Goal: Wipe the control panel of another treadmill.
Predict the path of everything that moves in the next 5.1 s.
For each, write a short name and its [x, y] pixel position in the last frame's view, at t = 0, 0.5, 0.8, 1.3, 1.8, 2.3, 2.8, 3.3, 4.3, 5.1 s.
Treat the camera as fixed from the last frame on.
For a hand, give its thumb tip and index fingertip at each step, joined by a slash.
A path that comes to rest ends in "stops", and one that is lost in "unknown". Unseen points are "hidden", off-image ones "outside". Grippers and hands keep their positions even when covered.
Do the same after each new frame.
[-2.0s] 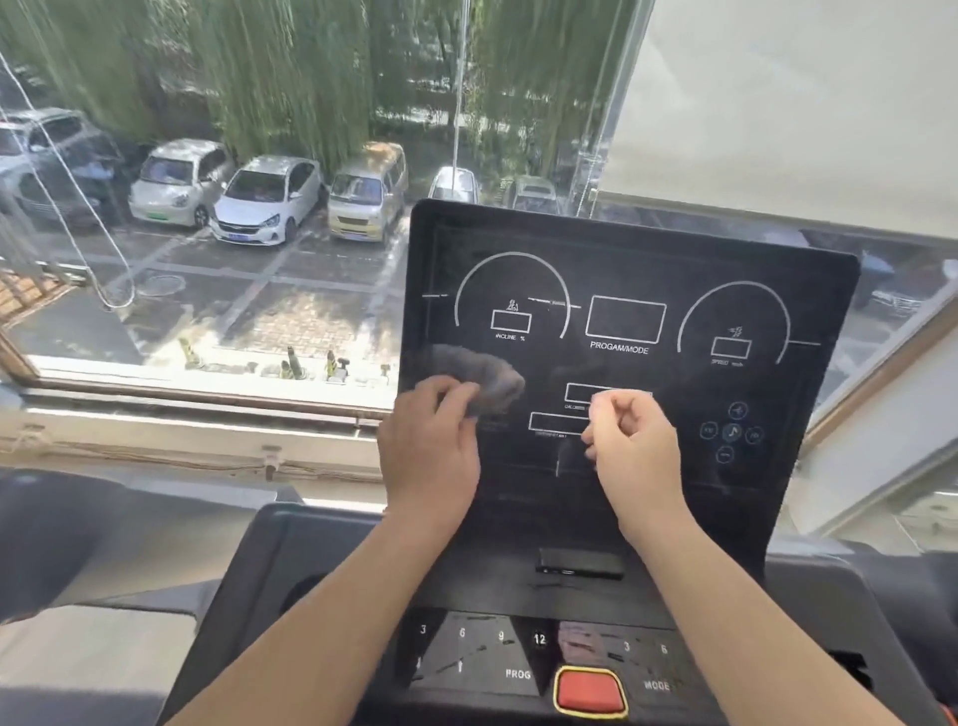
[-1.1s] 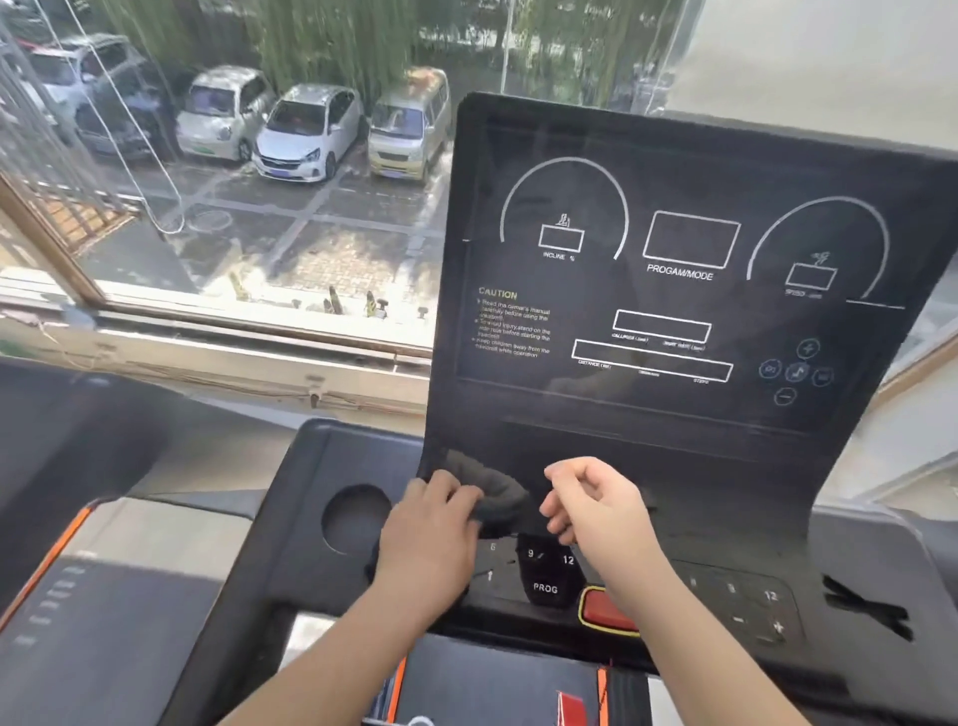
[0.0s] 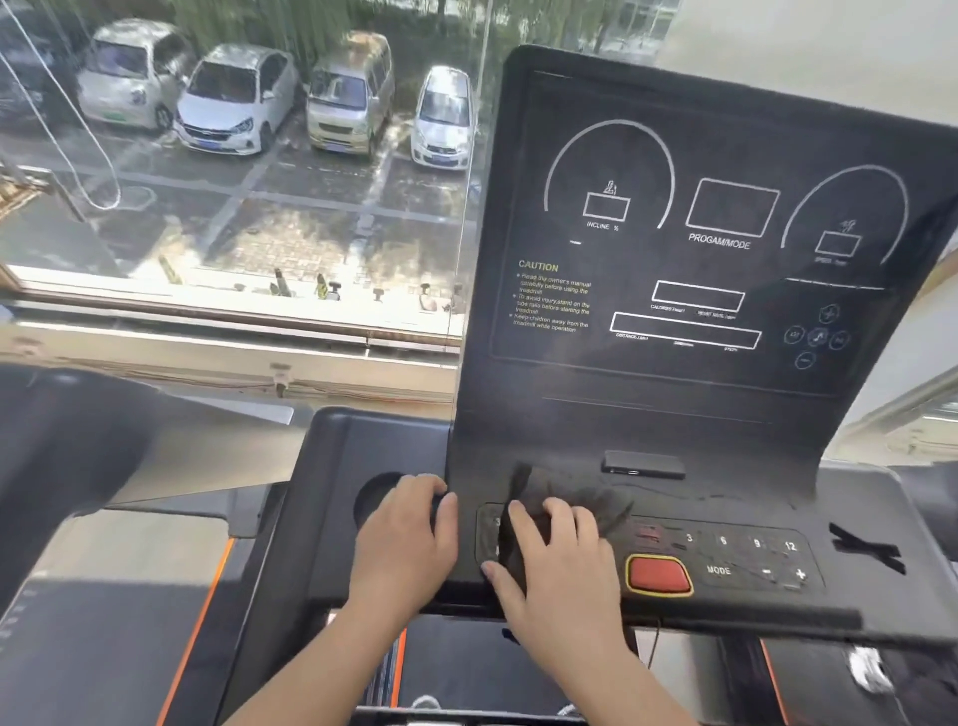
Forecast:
dark gray towel: [563, 506] [563, 494] [489, 499] [485, 501] [603, 431] [713, 454] [816, 515] [766, 500] [642, 522] [774, 545]
left hand: [448, 496]/[447, 499] [435, 496]/[443, 499] [431, 498]/[440, 496] [424, 507]/[440, 494] [527, 472]/[541, 461] [627, 487]/[635, 483] [726, 532]/[736, 530] [656, 528]/[664, 524] [526, 533]/[543, 529] [643, 548]/[657, 543]
right hand: [491, 577]/[520, 524] [551, 561]/[552, 512] [492, 561]/[482, 529] [474, 577]/[474, 551] [607, 485]/[604, 473] [710, 461]/[705, 449] [818, 533]/[825, 524] [765, 516]/[778, 509] [650, 537]/[661, 533] [785, 551]/[800, 554]

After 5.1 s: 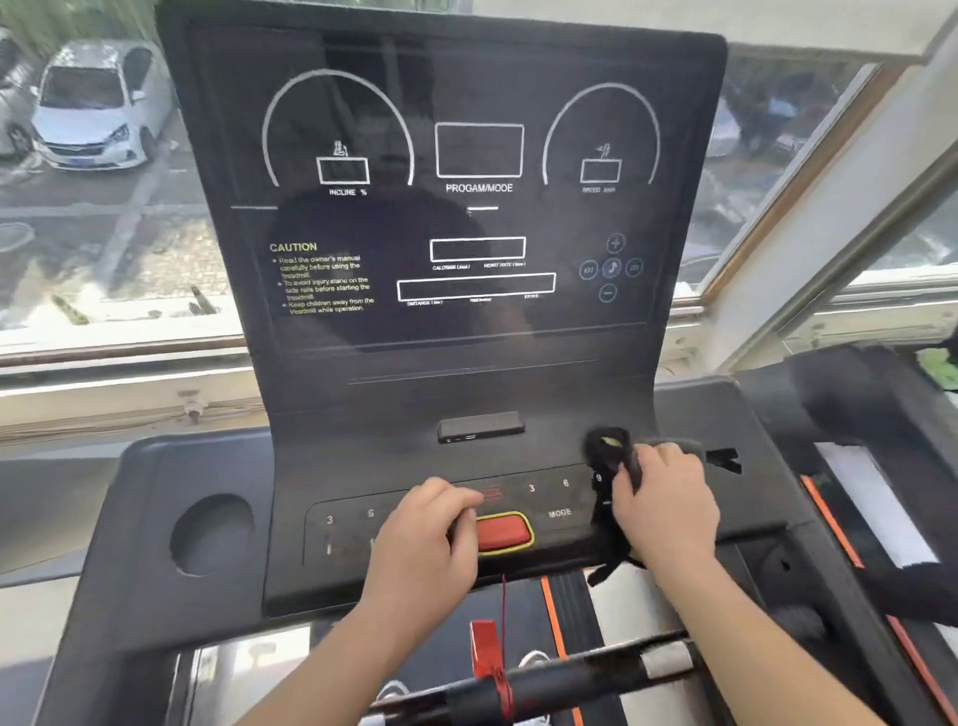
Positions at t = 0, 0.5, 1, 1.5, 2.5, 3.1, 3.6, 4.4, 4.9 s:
dark gray towel: [617, 476] [619, 459] [638, 479] [678, 489] [518, 490] [369, 549] [340, 507] [286, 517] [284, 520]
left hand: [466, 514]/[482, 505] [567, 512]/[583, 481] [670, 526]/[649, 463] [698, 528]/[676, 480] [524, 506]/[518, 479] [337, 649]/[364, 542] [300, 466]/[287, 457] [216, 544]/[222, 553] [218, 544]/[228, 550]
right hand: [627, 479]/[639, 479] [608, 466]/[618, 467] [674, 413]/[662, 416] [686, 400]/[660, 413] [575, 427]/[581, 454] [434, 481]/[424, 497] [425, 461]/[411, 448] [262, 599]/[285, 520] [297, 545]/[293, 521]

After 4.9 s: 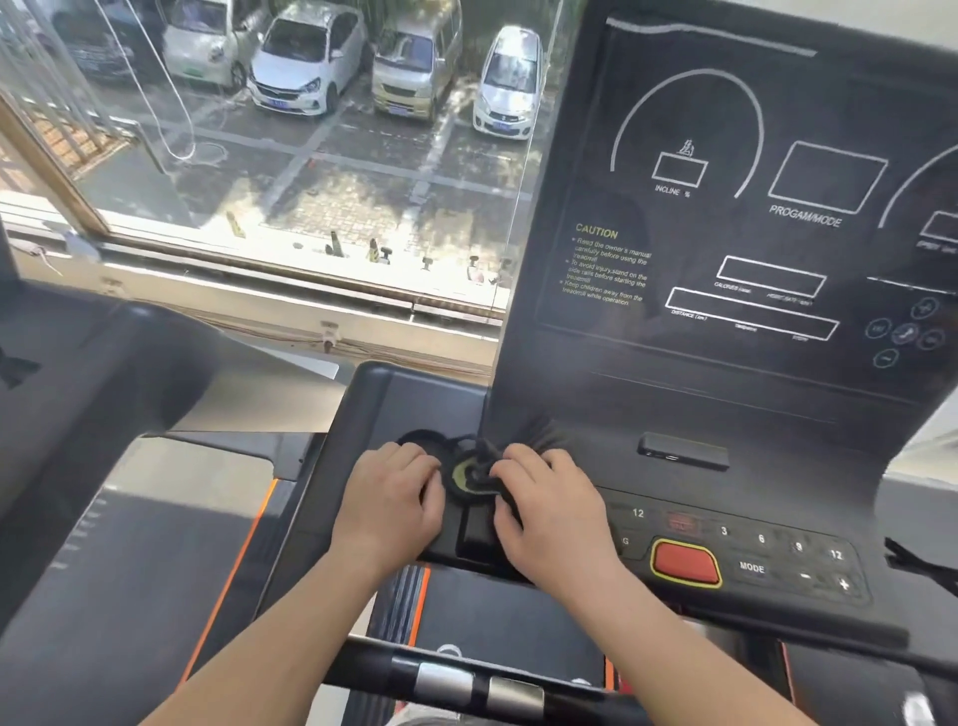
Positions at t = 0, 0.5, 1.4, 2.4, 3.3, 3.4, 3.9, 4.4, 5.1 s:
dark gray towel: [494, 476] [699, 525] [603, 400] [796, 434] [849, 365] [833, 358] outside outside [842, 310]
left hand: [429, 476]/[431, 484] [619, 492]/[636, 476] [535, 455]/[553, 433] [604, 415]/[633, 411] [849, 459]/[888, 433] [839, 442]/[875, 397] outside [947, 237]/outside [785, 302]/[820, 303]
right hand: [503, 503]/[499, 480] [727, 554]/[712, 530] [593, 404]/[586, 386] [875, 409]/[870, 390] [917, 330]/[872, 350] outside/[910, 358] outside outside [949, 318]/[930, 329]

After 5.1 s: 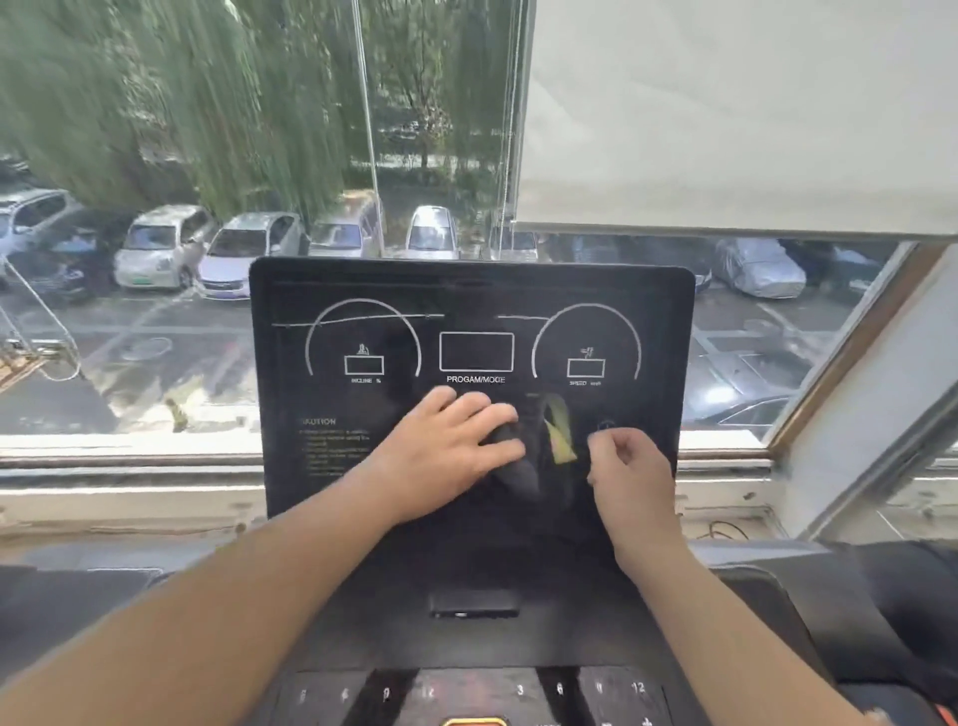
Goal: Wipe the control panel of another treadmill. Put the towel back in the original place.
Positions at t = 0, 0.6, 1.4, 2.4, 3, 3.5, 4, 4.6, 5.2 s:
dark gray towel: [527, 446] [427, 504] [317, 561] outside hidden hidden hidden hidden hidden
left hand: [481, 449]/[510, 443] [384, 519]/[412, 512] [296, 636]/[298, 591] outside unknown
right hand: [598, 439]/[588, 451] [480, 457]/[478, 484] [403, 538]/[386, 553] outside unknown

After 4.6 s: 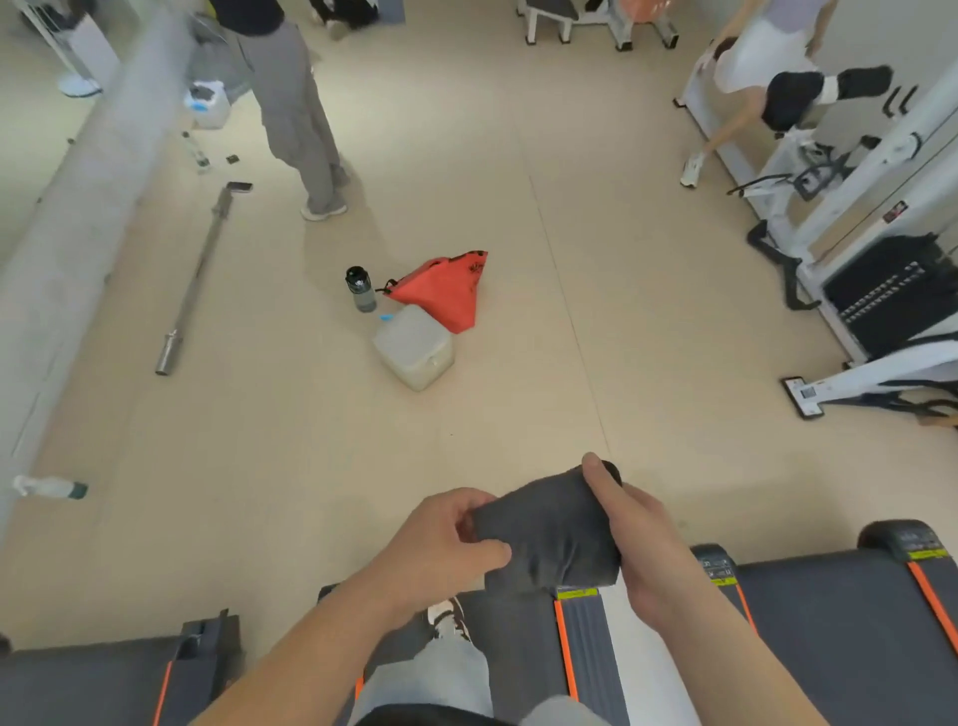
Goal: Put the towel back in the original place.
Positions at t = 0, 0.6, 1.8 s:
dark gray towel: [548, 533] [444, 335] [400, 319]
left hand: [503, 552]/[513, 521] [428, 317]/[429, 315] [397, 308]/[404, 305]
right hand: [580, 462]/[565, 486] [464, 307]/[468, 326] [417, 322]/[422, 322]

